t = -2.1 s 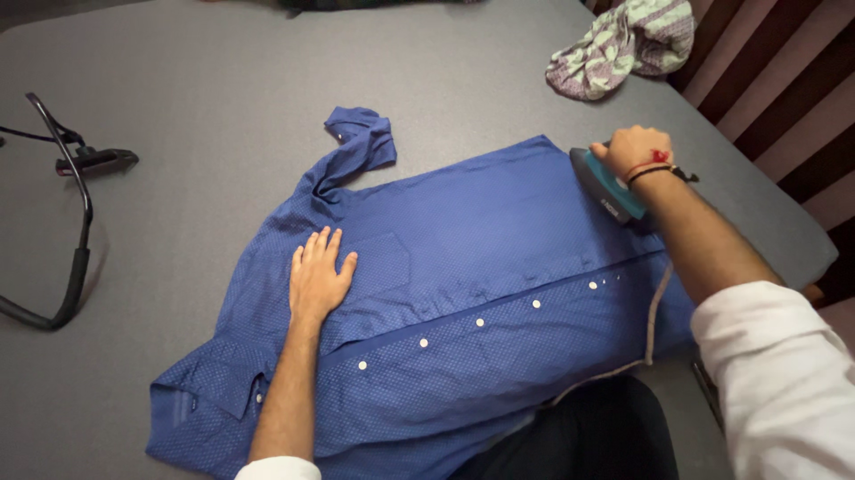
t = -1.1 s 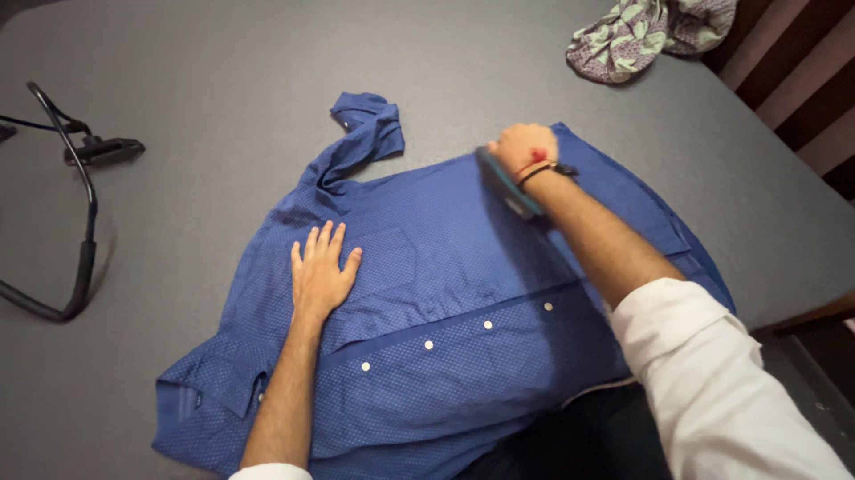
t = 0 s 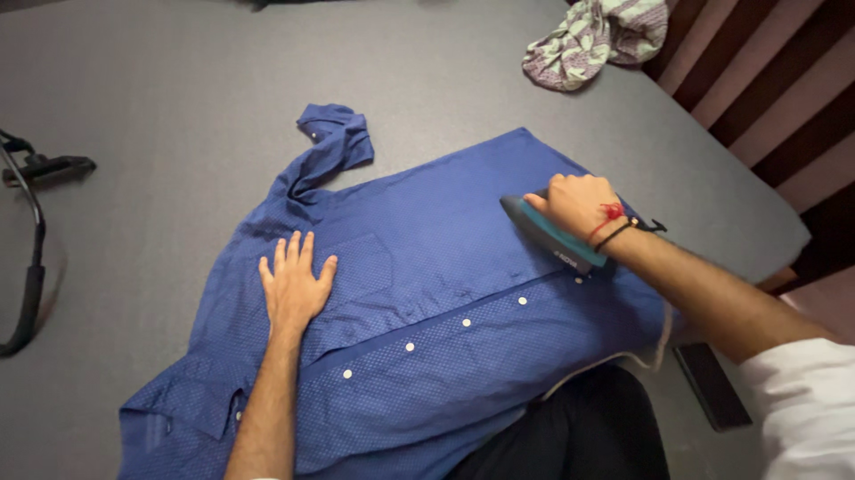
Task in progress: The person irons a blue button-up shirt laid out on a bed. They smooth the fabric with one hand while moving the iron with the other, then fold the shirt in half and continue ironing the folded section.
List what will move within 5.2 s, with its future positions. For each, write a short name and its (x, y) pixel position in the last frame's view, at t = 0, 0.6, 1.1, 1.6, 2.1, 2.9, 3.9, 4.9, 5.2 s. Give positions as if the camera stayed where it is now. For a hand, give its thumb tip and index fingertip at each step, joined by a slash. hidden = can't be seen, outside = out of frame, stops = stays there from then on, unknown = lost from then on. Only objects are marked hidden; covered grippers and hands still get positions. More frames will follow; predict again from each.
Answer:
teal and black iron: (554, 237) (578, 188) (439, 225) (371, 223) (425, 197) (389, 294) (558, 220) (564, 234) (464, 278)
right hand: (528, 199)/(561, 199) (556, 149)/(585, 153) (401, 201)/(440, 200) (334, 199)/(364, 193) (395, 183)/(423, 169) (353, 273)/(386, 269) (535, 191)/(546, 197) (541, 206)/(556, 209) (437, 248)/(463, 248)

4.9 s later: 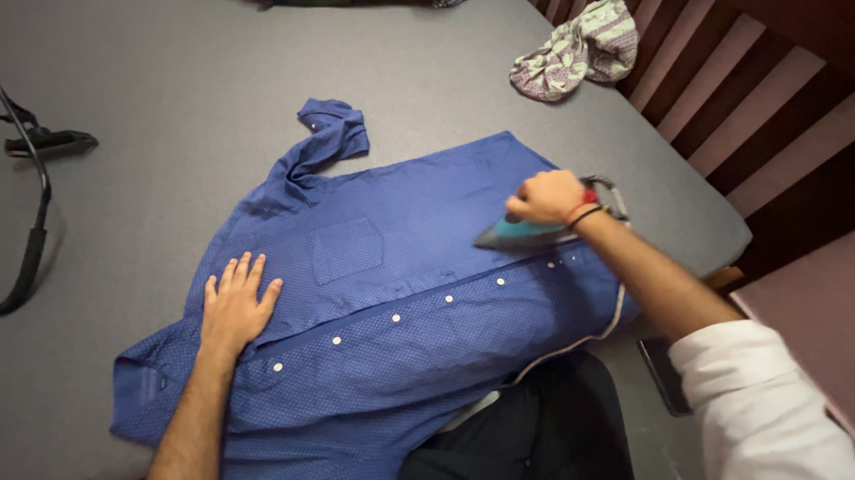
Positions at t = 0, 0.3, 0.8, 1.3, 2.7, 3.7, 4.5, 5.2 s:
teal and black iron: (529, 232) (435, 268) (519, 237) (508, 233) (376, 272) (341, 291) (466, 232) (480, 229)
left hand: (278, 284)/(259, 255) (277, 284)/(258, 255) (274, 284)/(255, 257) (275, 283)/(255, 254) (230, 367)/(236, 345) (217, 373)/(226, 359) (245, 328)/(232, 322) (276, 264)/(258, 239)
right hand: (509, 205)/(524, 209) (411, 239)/(436, 241) (498, 212)/(516, 220) (487, 206)/(509, 209) (342, 242)/(369, 242) (308, 264)/(338, 264) (440, 207)/(460, 212) (459, 200)/(478, 207)

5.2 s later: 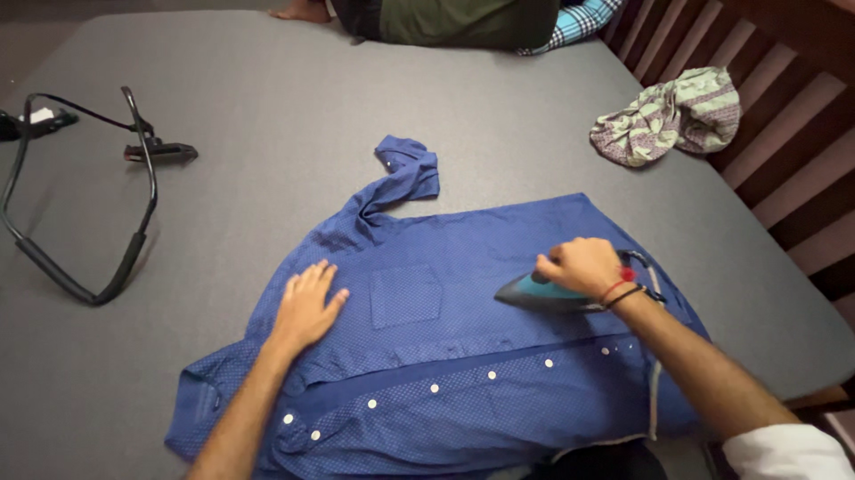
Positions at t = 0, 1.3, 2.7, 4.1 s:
teal and black iron: (552, 291) (593, 248) stops
blue button-up shirt: (441, 345) (422, 330) (410, 327) (432, 341)
left hand: (344, 293)/(331, 265) (366, 195)/(357, 203) (358, 186)/(349, 160) (350, 254)/(368, 227)
right hand: (538, 260)/(554, 269) (451, 223)/(447, 215) (397, 189)/(383, 193) (569, 324)/(570, 297)

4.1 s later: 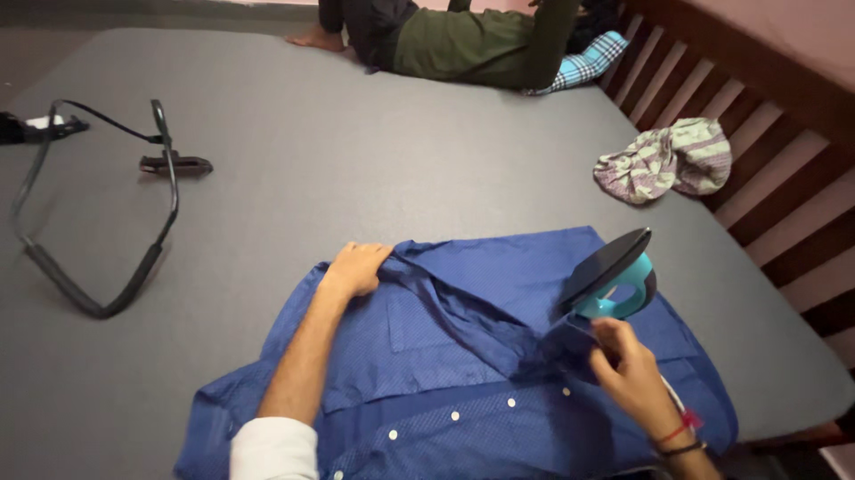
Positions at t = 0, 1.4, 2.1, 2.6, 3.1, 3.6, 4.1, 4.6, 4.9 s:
left hand: (372, 273)/(390, 247) (332, 259)/(340, 246) (326, 261)/(338, 238) (350, 302)/(356, 297) (394, 272)/(395, 257) (346, 278)/(338, 261) (309, 254)/(305, 243) (315, 271)/(320, 253) (303, 252)/(302, 247)
right hand: (596, 353)/(596, 327) (586, 129)/(590, 133) (640, 383)/(613, 357) (634, 422)/(617, 410) (541, 360)/(532, 336) (407, 261)/(423, 256) (411, 224)/(418, 225) (401, 219)/(406, 221) (397, 216)/(402, 217)

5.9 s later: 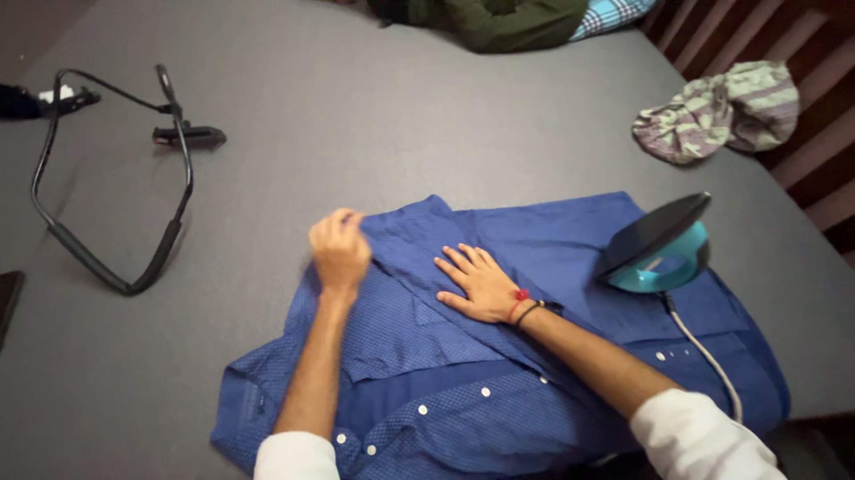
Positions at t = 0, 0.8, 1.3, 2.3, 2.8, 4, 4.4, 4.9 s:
left hand: (356, 229)/(360, 214) (437, 256)/(416, 230) (499, 317)/(471, 272) (386, 269)/(370, 258) (385, 269)/(374, 245) (469, 265)/(447, 244) (436, 249)/(410, 228) (419, 243)/(391, 224)
right hand: (440, 298)/(437, 258) (484, 277)/(478, 246) (484, 277)/(481, 244) (484, 280)/(483, 249) (484, 280)/(482, 249) (482, 283)/(480, 250) (484, 281)/(482, 250) (457, 262)/(460, 229)

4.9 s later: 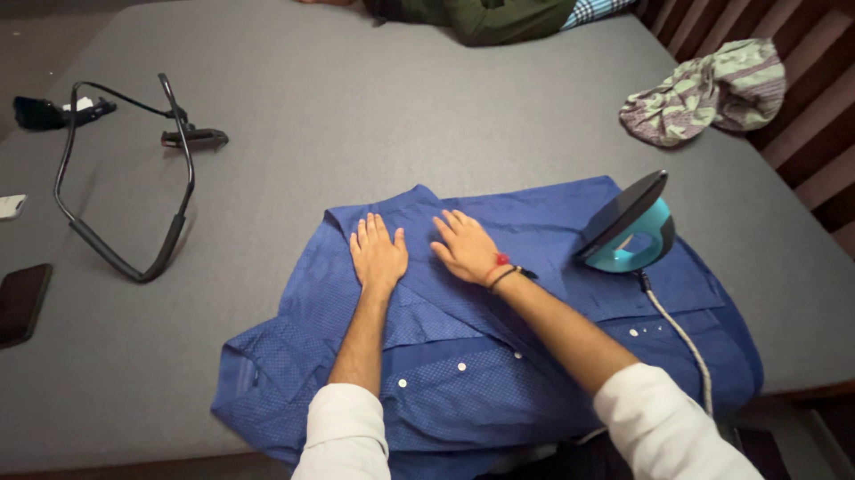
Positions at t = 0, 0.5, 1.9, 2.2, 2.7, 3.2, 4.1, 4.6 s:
left hand: (401, 232)/(375, 215) (397, 232)/(374, 214) (419, 234)/(393, 213) (422, 232)/(396, 211) (458, 217)/(438, 195) (428, 207)/(410, 185) (382, 249)/(366, 227) (378, 247)/(360, 226)
right hand: (434, 248)/(438, 218) (422, 248)/(428, 220) (442, 243)/(449, 216) (467, 257)/(477, 228) (516, 316)/(530, 280) (545, 350)/(558, 307) (667, 277)/(721, 250) (640, 210)/(642, 207)

